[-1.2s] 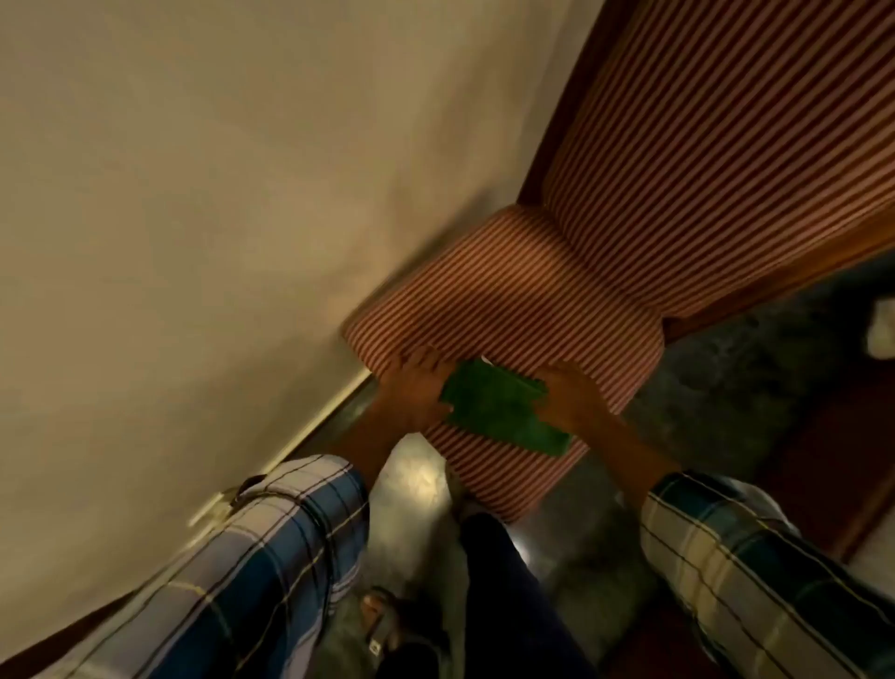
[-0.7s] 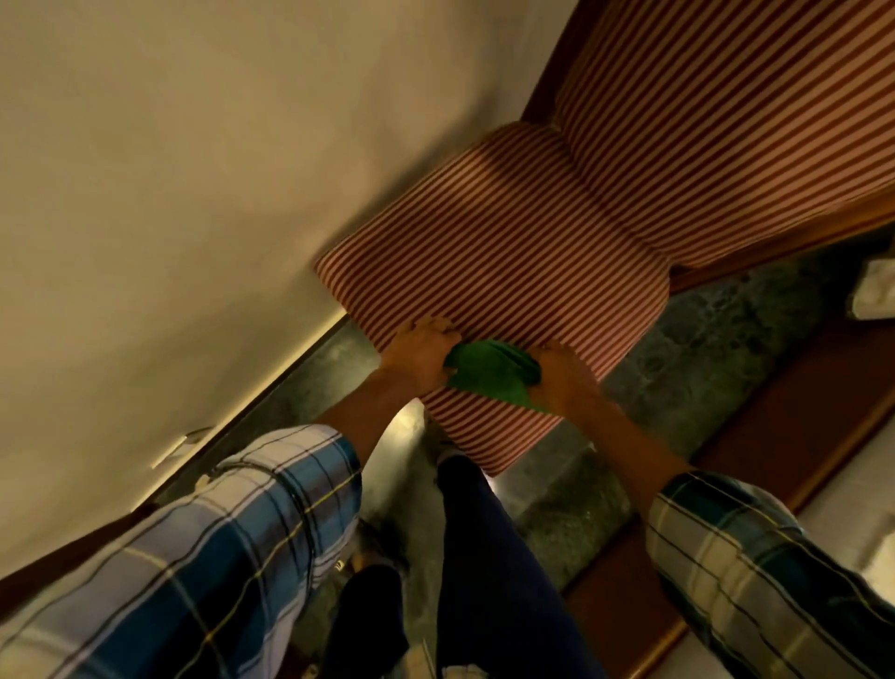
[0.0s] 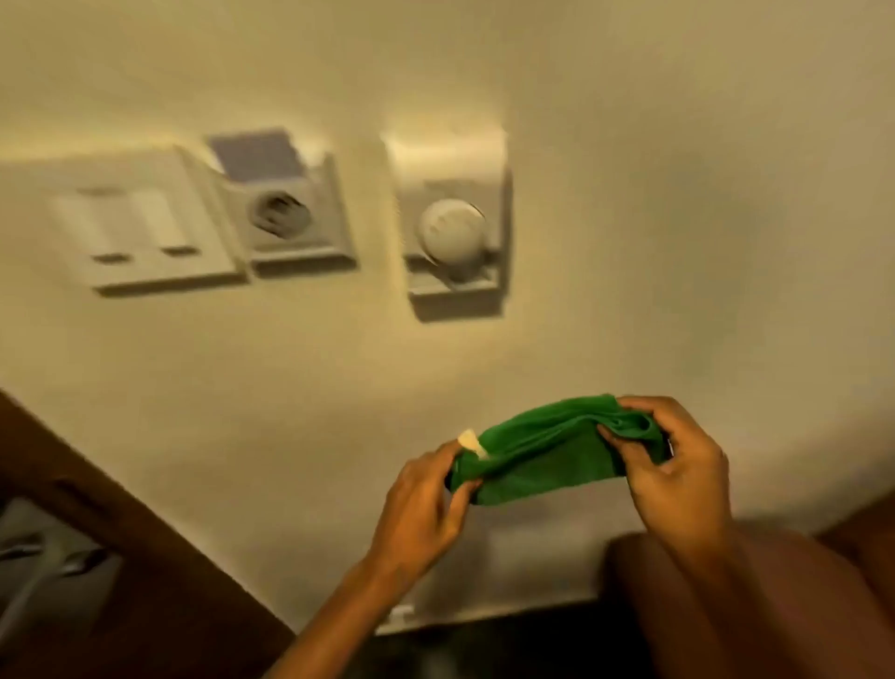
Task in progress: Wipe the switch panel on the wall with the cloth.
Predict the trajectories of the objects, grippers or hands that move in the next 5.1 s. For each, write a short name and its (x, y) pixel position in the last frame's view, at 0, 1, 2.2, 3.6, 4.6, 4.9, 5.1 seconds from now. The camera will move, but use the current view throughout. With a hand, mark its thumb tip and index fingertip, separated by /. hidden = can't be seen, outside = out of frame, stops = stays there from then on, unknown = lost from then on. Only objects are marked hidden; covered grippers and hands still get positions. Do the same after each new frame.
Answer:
green cloth: (557, 448) (304, 280) (284, 305) (300, 301) (286, 275) (282, 290) (283, 288)
left hand: (474, 486)/(474, 441) (118, 226)/(4, 135) (104, 225)/outside (99, 225)/outside (105, 227)/outside (103, 228)/(0, 147) (96, 222)/outside
right hand: (606, 429)/(612, 407) (292, 275)/(316, 212) (239, 332)/(293, 257) (261, 318)/(315, 246) (236, 272)/(292, 192) (266, 290)/(273, 222) (292, 265)/(265, 182)

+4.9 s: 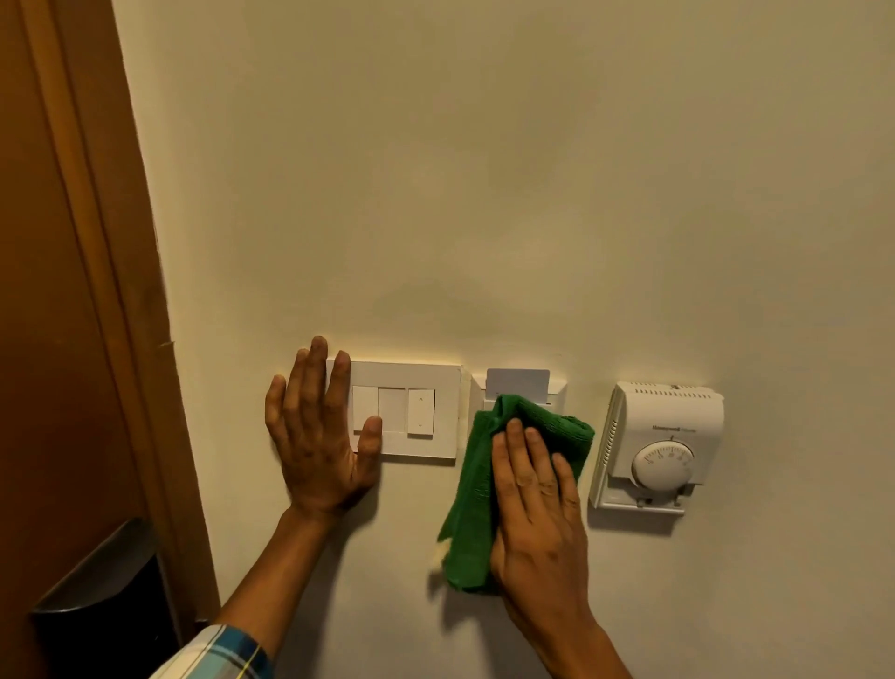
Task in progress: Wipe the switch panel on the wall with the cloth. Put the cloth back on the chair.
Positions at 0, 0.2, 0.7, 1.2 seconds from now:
green cloth: (505, 487) (513, 488) (547, 547) outside
left hand: (370, 408)/(334, 347) (371, 405)/(337, 342) (558, 553)/(495, 459) outside
right hand: (490, 484)/(507, 427) (513, 464)/(525, 404) (585, 517)/(576, 488) outside

